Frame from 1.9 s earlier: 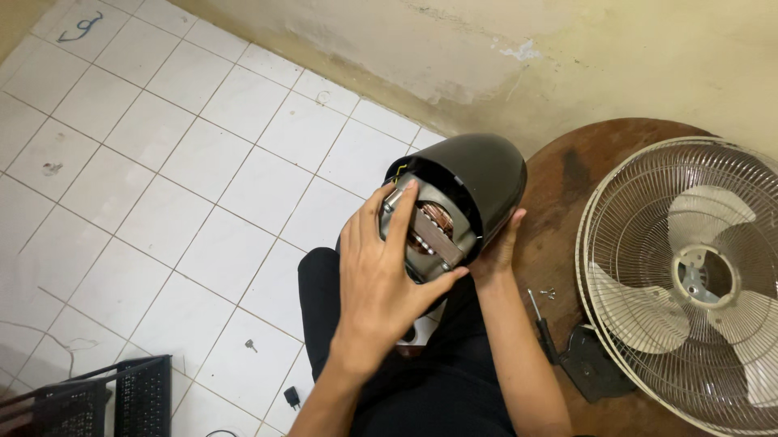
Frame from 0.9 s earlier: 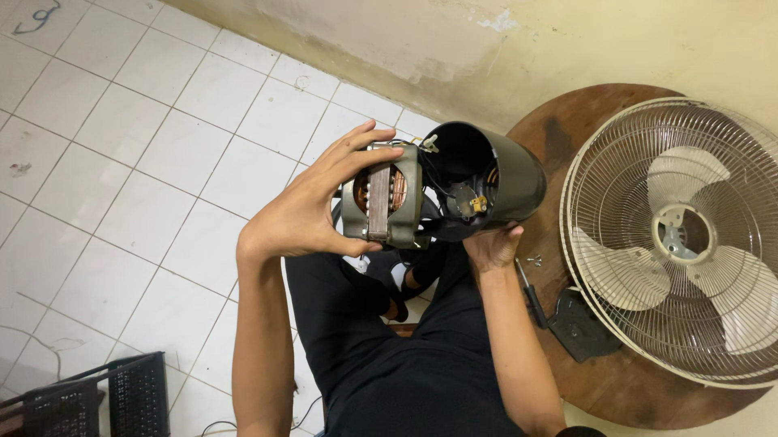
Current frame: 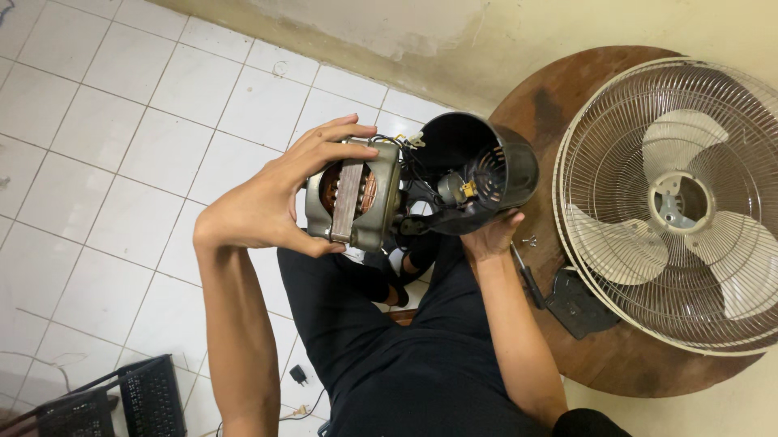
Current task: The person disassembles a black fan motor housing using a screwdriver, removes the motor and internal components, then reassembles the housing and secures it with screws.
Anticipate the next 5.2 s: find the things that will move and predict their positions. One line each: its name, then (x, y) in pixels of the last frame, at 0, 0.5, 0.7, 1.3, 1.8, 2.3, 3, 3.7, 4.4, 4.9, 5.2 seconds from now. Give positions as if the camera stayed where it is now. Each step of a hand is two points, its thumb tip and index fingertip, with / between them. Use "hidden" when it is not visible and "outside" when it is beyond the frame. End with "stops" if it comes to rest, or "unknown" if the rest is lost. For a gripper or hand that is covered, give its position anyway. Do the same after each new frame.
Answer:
metal fan motor with copper coils: (351, 194) (352, 191) (362, 205) (363, 214) (364, 216) (365, 222) (368, 215) (367, 198) (355, 197) (350, 195) (349, 193)
black fan motor housing: (478, 171) (476, 183) (476, 187) (486, 214) (490, 215) (497, 214) (496, 214) (495, 222) stops
left hand: (336, 252)/(375, 157) (338, 258)/(371, 119) (406, 194)/(389, 123) (407, 165)/(397, 170) (402, 167)/(393, 171) (393, 157)/(391, 164) (384, 141)/(396, 131) (405, 216)/(383, 170) (376, 206)/(396, 165) (385, 182)/(416, 114) (412, 174)/(408, 145)
right hand: (522, 218)/(483, 178) (522, 226)/(483, 184) (519, 230)/(480, 183) (522, 245)/(488, 184) (526, 252)/(493, 187) (539, 250)/(510, 183) (546, 244)/(519, 176) (553, 241)/(522, 176) (555, 238)/(522, 177) (558, 234)/(523, 174) (560, 232)/(522, 173)

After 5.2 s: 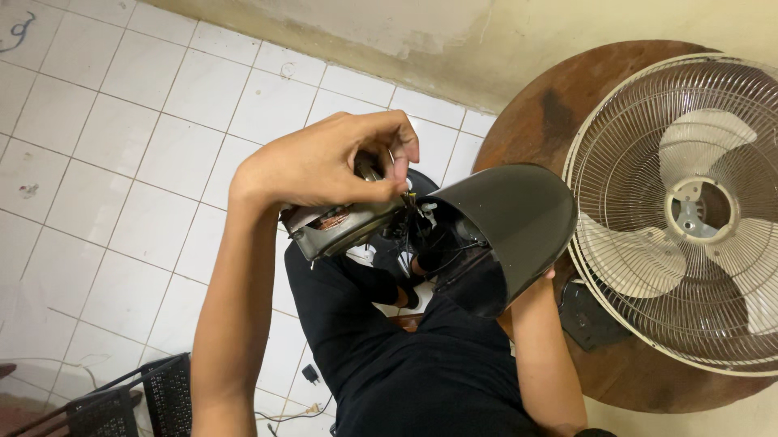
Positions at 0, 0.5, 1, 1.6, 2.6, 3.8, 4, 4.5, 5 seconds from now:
metal fan motor with copper coils: (343, 218) (352, 191) (357, 206) (363, 208) (352, 206) (315, 188) (306, 191) (313, 198) (310, 198)
black fan motor housing: (498, 234) (495, 234) (486, 252) (478, 257) (495, 239) (501, 220) stops
left hand: (408, 198)/(405, 164) (402, 240)/(374, 193) (374, 175)/(379, 210) (382, 170)/(371, 210) (393, 176)/(376, 188) (396, 202)/(396, 186) (396, 199)/(400, 189) (405, 199)/(405, 188) (408, 193)/(411, 179)
right hand: (570, 244)/(531, 178) (568, 240)/(529, 176) (547, 255)/(505, 200) (540, 262)/(497, 207) (551, 261)/(508, 203) (566, 259)/(525, 207) (562, 264)/(523, 212) (556, 266)/(522, 215) (557, 269)/(528, 215)

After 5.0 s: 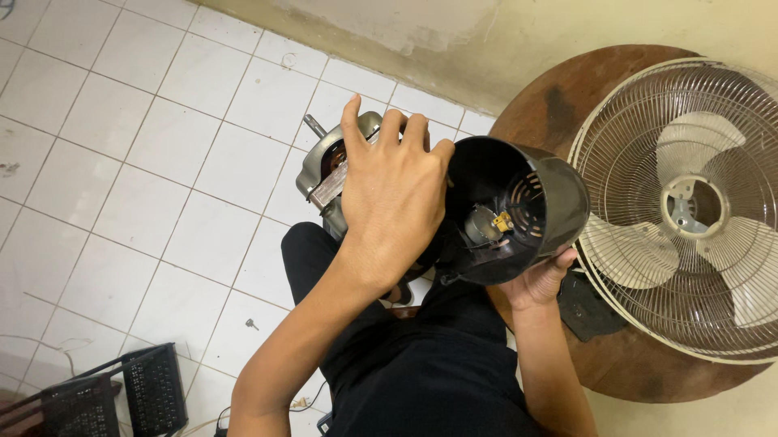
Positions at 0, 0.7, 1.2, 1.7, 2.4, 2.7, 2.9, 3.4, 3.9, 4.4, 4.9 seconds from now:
metal fan motor with copper coils: (334, 172) (332, 173) (332, 172) (363, 166) (373, 179) (367, 194) (368, 194) (361, 197) (364, 192) (364, 187) (366, 183)
black fan motor housing: (514, 210) (517, 212) (517, 213) (516, 211) (511, 208) (509, 213) (512, 212) (505, 211) stops
left hand: (432, 171)/(435, 158) (417, 179)/(442, 151) (422, 180)/(455, 144) (393, 180)/(351, 114) (421, 255)/(389, 226) (467, 288)/(447, 254) (460, 255)/(453, 230) (470, 245)/(458, 221) (477, 241)/(483, 229) (453, 241)/(471, 237) (427, 217)/(462, 220)
right hand: (568, 254)/(539, 203) (574, 255)/(542, 212) (574, 256)/(536, 207) (574, 254)/(532, 212) (575, 243)/(523, 188) (575, 231)/(527, 177) (577, 230)/(529, 176) (570, 231)/(525, 180) (564, 238)/(521, 189) (557, 245)/(507, 202) (552, 248)/(504, 200)

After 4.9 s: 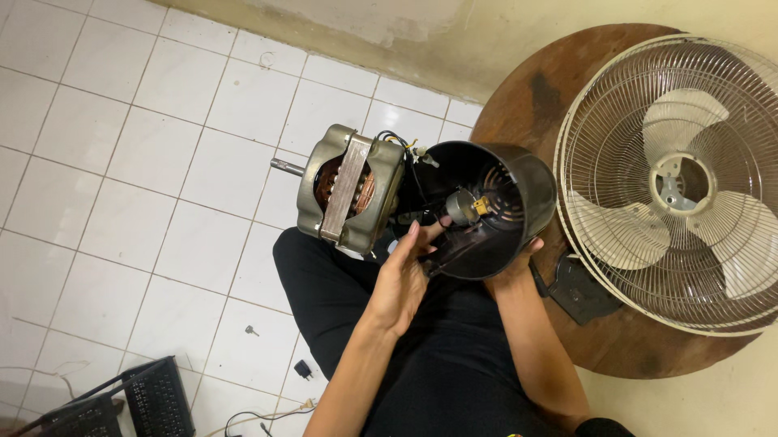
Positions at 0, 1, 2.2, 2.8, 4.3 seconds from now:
left hand: (411, 223)/(447, 223) (462, 255)/(459, 231) (427, 248)/(455, 219) (437, 253)/(463, 228) (370, 294)/(316, 258)
right hand: (540, 244)/(490, 196) (521, 223)/(475, 178) (536, 229)/(480, 191) (538, 224)/(482, 186) (544, 236)/(488, 192)

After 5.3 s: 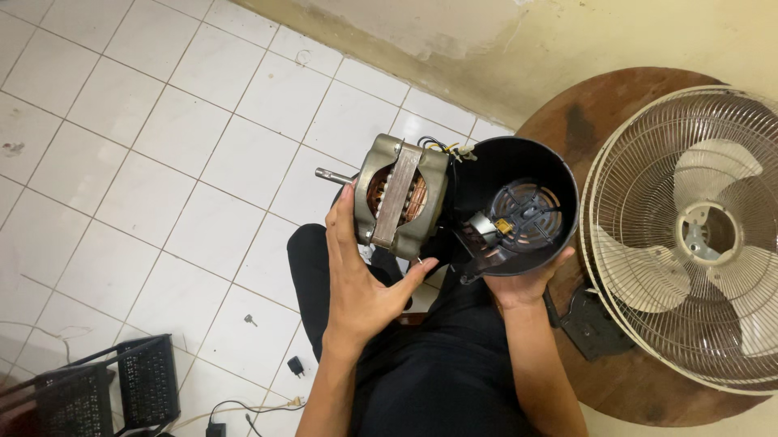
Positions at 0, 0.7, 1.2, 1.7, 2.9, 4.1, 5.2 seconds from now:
metal fan motor with copper coils: (399, 194) (399, 195) (396, 194) (400, 189) (402, 195) (394, 194) (389, 208)
black fan motor housing: (512, 204) (512, 201) (511, 199) (513, 195) (514, 184) (506, 172) (519, 184)
left hand: (434, 263)/(344, 186) (434, 263)/(345, 191) (426, 259)/(337, 188) (424, 256)/(345, 188) (419, 256)/(352, 200) (331, 236)/(311, 204) (434, 128)/(407, 143)
right hand: (573, 249)/(523, 197) (572, 247)/(523, 195) (571, 248)/(521, 196) (574, 246)/(522, 196) (574, 239)/(523, 196) (561, 237)/(510, 186) (574, 244)/(528, 196)

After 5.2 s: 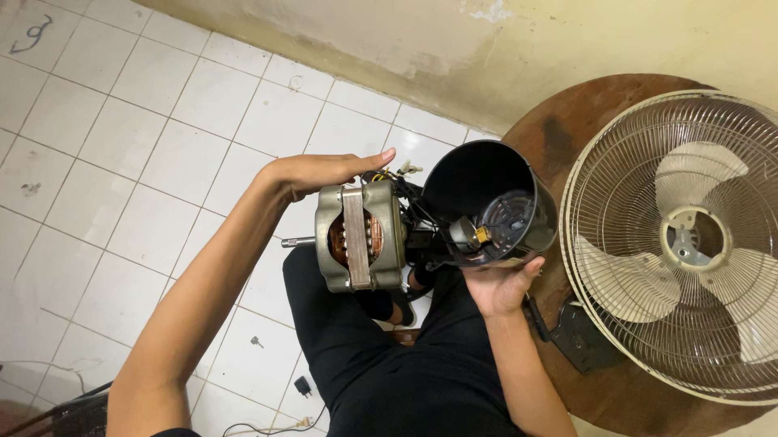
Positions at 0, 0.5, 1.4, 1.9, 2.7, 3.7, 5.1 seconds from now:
metal fan motor with copper coils: (359, 235) (354, 235) (359, 238) (361, 239) (366, 234) (348, 234) (328, 247)
black fan motor housing: (489, 204) (500, 201) (493, 198) (484, 196) (484, 197) (452, 201) (438, 204)
left hand: (391, 158)/(378, 170) (398, 154)/(404, 186) (403, 160)/(427, 166) (383, 141)/(414, 168) (355, 309)/(320, 191) (361, 280)/(313, 193) (372, 300)/(312, 191)
right hand: (543, 263)/(501, 215) (552, 264)/(510, 214) (540, 262)/(501, 210) (525, 262)/(483, 213) (510, 259)/(486, 218) (469, 267)/(466, 180) (474, 265)/(463, 179)

